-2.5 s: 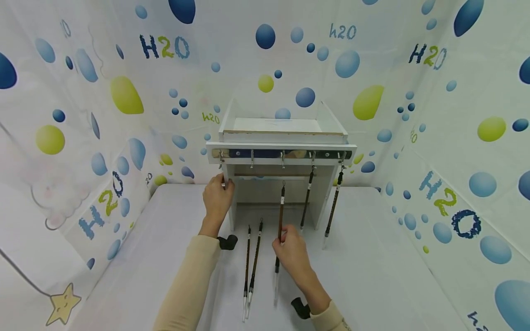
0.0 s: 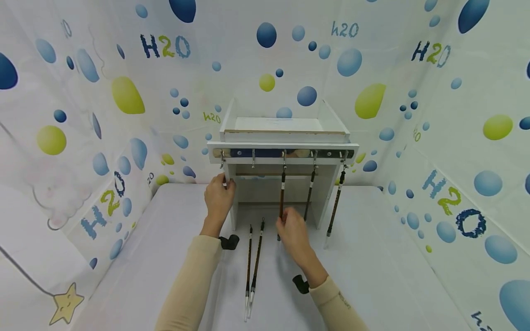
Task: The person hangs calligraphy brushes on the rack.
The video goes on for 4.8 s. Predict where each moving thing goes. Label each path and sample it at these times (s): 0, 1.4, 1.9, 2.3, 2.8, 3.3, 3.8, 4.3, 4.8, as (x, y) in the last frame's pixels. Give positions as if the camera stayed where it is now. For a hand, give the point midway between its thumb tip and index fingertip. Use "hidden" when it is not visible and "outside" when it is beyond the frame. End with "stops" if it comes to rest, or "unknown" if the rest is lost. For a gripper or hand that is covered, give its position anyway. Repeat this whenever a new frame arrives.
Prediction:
left hand: (224, 178) (224, 178) (224, 177) (224, 178) (224, 178) (225, 178) (234, 221) (243, 249) (243, 252)
right hand: (274, 218) (277, 201) (309, 167) (344, 145) (343, 148) stops

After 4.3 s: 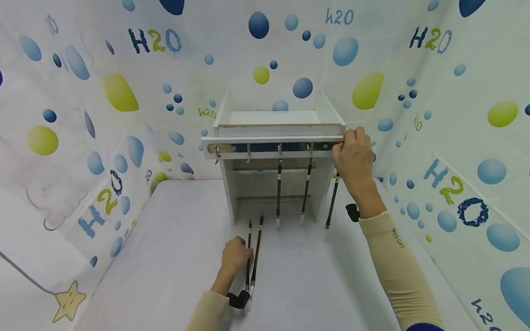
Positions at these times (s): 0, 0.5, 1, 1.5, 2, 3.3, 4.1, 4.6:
brown calligraphy brush: (248, 263) (248, 262) (247, 262) (246, 257) (245, 242) (243, 211) (242, 211) (247, 203)
left hand: (242, 246) (242, 249) (241, 250) (241, 246) (241, 235) (238, 208) (237, 207) (240, 204)

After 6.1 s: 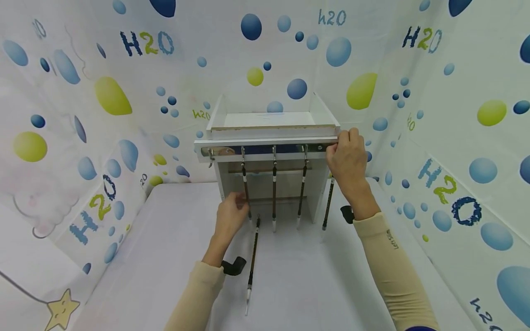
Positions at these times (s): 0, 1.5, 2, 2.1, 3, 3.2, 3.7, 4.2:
brown calligraphy brush: (253, 260) (253, 259) (253, 260) (253, 259) (251, 255) (251, 250) (246, 239) (230, 227)
left hand: (238, 199) (248, 252) (247, 253) (247, 253) (247, 249) (246, 245) (240, 238) (225, 228)

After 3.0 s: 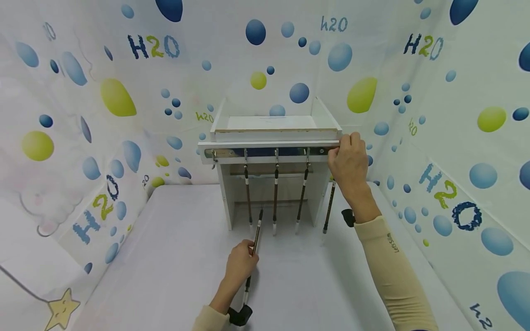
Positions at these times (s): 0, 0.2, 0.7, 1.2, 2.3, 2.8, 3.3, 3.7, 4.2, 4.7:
brown calligraphy brush: (253, 257) (252, 251) (247, 240) (233, 227) (218, 219) (219, 214) (221, 206) (221, 204) stops
left hand: (248, 251) (247, 247) (241, 239) (227, 229) (211, 224) (213, 220) (216, 214) (216, 211) stops

